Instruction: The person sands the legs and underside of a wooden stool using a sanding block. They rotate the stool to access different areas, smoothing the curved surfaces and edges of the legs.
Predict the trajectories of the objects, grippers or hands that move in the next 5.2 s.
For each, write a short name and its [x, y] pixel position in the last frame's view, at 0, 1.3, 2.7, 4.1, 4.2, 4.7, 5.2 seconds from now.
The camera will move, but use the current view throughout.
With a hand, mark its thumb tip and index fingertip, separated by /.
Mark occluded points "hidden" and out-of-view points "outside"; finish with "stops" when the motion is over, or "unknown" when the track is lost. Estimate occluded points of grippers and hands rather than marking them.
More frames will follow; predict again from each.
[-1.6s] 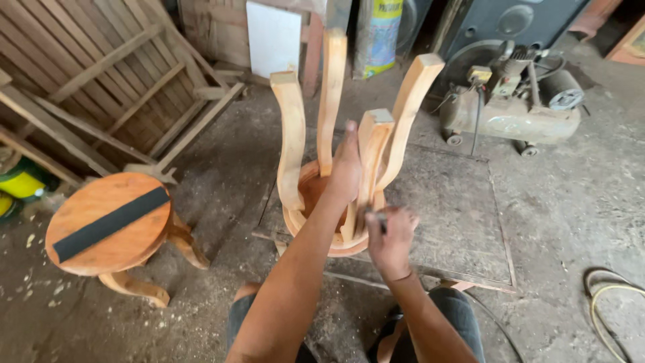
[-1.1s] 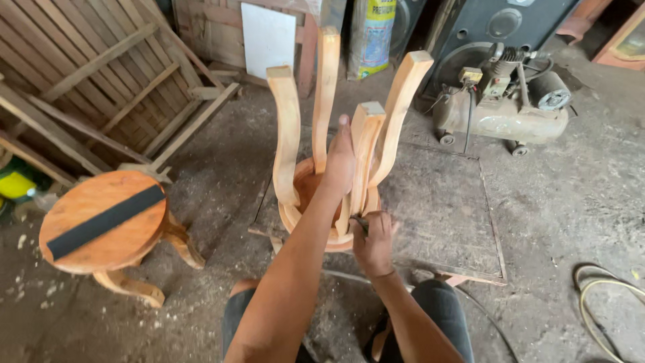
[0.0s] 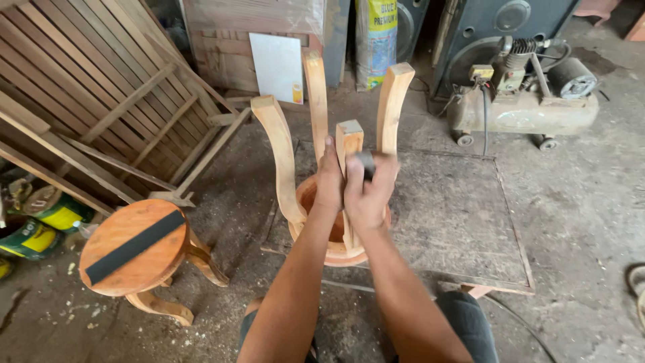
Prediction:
gray sanding block: [364, 164] [358, 283] [352, 295] [385, 189] [377, 172] [380, 190] [399, 172]
left hand: [326, 141]/[351, 144] [361, 288]/[351, 274] [344, 284]/[350, 281] [331, 154]/[357, 150] [336, 155]/[360, 157] [337, 151]/[368, 156] [339, 156]/[365, 154]
right hand: [352, 163]/[362, 163] [364, 290]/[361, 282] [351, 334]/[350, 271] [368, 185]/[362, 179] [364, 176]/[362, 158] [370, 183]/[370, 183] [377, 174]/[379, 172]

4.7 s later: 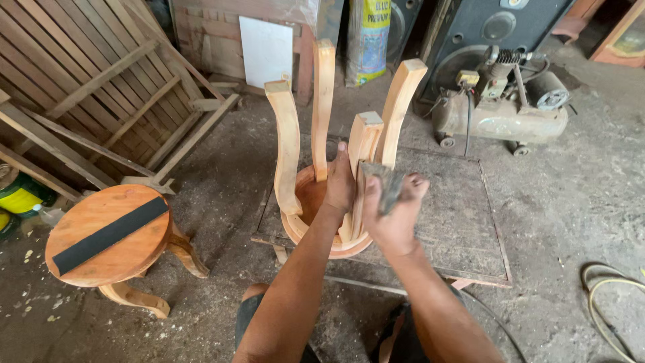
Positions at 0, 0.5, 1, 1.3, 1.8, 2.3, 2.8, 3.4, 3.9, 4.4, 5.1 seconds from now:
round wooden stool with pale curved legs: [341, 169] [338, 170] [335, 168] [337, 168] [333, 168] [332, 166] [361, 174] [374, 174] [369, 168] [367, 163] [359, 179]
gray sanding block: [386, 186] [407, 169] [379, 202] [411, 151] [366, 160] [367, 208] [389, 197] [390, 241] [390, 244] [390, 255] [343, 264]
left hand: [341, 144]/[370, 152] [344, 149]/[367, 150] [342, 148]/[363, 157] [344, 149]/[356, 149] [336, 148]/[357, 152] [333, 147]/[359, 155] [384, 137]/[381, 144] [383, 138]/[380, 141] [389, 137]/[385, 142] [383, 170]/[368, 151] [342, 199]/[327, 192]
right hand: [377, 178]/[377, 178] [385, 170]/[386, 167] [370, 198]/[375, 187] [398, 165]/[410, 160] [355, 160]/[378, 130] [353, 200]/[373, 178] [381, 198]/[385, 195] [387, 234]/[376, 229] [388, 235]/[385, 233] [382, 254]/[379, 254] [336, 259]/[337, 248]

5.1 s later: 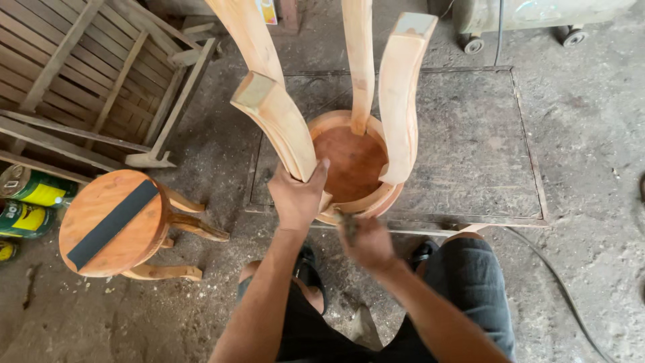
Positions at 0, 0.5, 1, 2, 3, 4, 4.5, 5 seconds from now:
round wooden stool with pale curved legs: [343, 131] [341, 138] [335, 140] [338, 141] [317, 151] [337, 141] [340, 137] [345, 133]
gray sanding block: [348, 226] [393, 198] [404, 194] [411, 183] [324, 278] [314, 219] [292, 193] [319, 221]
left hand: [326, 161]/[307, 155] [328, 165]/[313, 155] [347, 169]/[319, 153] [349, 173]/[330, 162] [329, 287]/[356, 290] [318, 226]/[318, 202] [295, 205]/[300, 183] [326, 217]/[327, 200]
right hand: [340, 222]/[339, 208] [387, 194]/[385, 186] [402, 192]/[399, 204] [392, 186]/[392, 176] [322, 279]/[332, 271] [343, 178]/[370, 154] [348, 181]/[373, 162] [350, 179]/[369, 168]

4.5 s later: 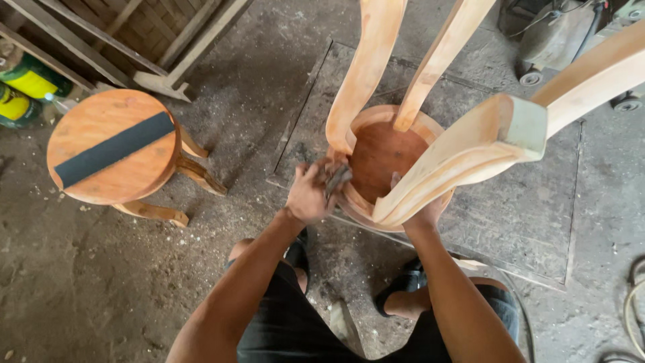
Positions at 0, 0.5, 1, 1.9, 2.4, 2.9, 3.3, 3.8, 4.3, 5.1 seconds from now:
round wooden stool with pale curved legs: [411, 136] [417, 133] [414, 130] [405, 134] [422, 127] [453, 139] [442, 146] [454, 140] [448, 137] [451, 142]
gray sanding block: [336, 178] [362, 222] [363, 220] [390, 259] [396, 234] [426, 173] [413, 146] [387, 132] [386, 121] [389, 112]
left hand: [334, 192]/[347, 171] [375, 221]/[376, 201] [376, 219]/[388, 218] [383, 280]/[389, 263] [385, 60]/[365, 65] [375, 147]/[383, 136] [442, 6]/outside outside/[442, 7] outside/[441, 4] outside/[443, 6]
right hand: [394, 183]/[425, 171] [395, 181]/[416, 175] [401, 180]/[423, 170] [390, 266]/[388, 252] [398, 250]/[394, 246] [428, 185]/[438, 158] [409, 153]/[403, 156] [383, 126]/[386, 113] [380, 120]/[392, 103] [387, 116]/[394, 100]

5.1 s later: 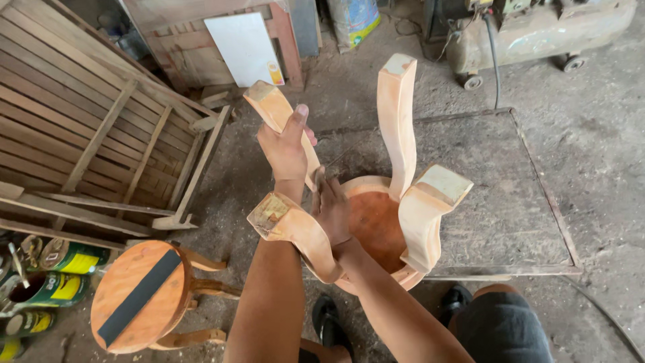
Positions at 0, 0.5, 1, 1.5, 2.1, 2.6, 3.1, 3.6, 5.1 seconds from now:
round wooden stool with pale curved legs: [363, 197] [364, 198] [361, 193] [362, 193] [363, 198] [363, 197] [362, 195] [364, 196] [364, 214]
gray sanding block: [319, 187] [317, 187] [328, 194] [322, 194] [322, 201] [347, 205] [335, 200] [328, 184] [363, 328]
left hand: [302, 107]/[302, 117] [302, 107]/[301, 111] [300, 106]/[298, 112] [301, 110]/[299, 118] [300, 109]/[299, 117] [299, 106]/[299, 115] [298, 105]/[299, 113] [300, 109]/[300, 115] [355, 317]/[358, 311]
right hand: [318, 190]/[318, 176] [318, 189]/[318, 175] [319, 195]/[319, 179] [315, 205]/[318, 183] [315, 203]/[317, 183] [356, 197]/[350, 195] [337, 198]/[338, 193] [320, 180]/[329, 186] [364, 315]/[356, 298]

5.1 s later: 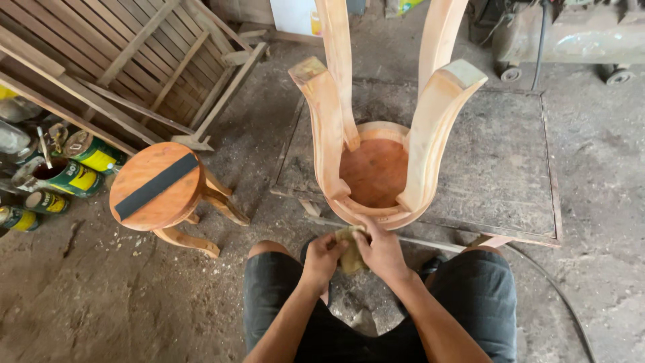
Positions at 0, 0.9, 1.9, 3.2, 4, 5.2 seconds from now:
round wooden stool with pale curved legs: [375, 136] [375, 136] [375, 136] [387, 126] [385, 124] [381, 127]
gray sanding block: [351, 248] [371, 210] [427, 216] [352, 186] [341, 186] [355, 204]
left hand: [345, 240]/[349, 238] [314, 195]/[296, 175] [337, 134]/[308, 118] [351, 104]/[340, 105] [349, 104]/[340, 105] [353, 229]/[343, 202]
right hand: [355, 235]/[351, 219] [360, 219]/[359, 202] [421, 218]/[428, 195] [354, 194]/[351, 180] [340, 192]/[341, 183] [369, 207]/[365, 210]

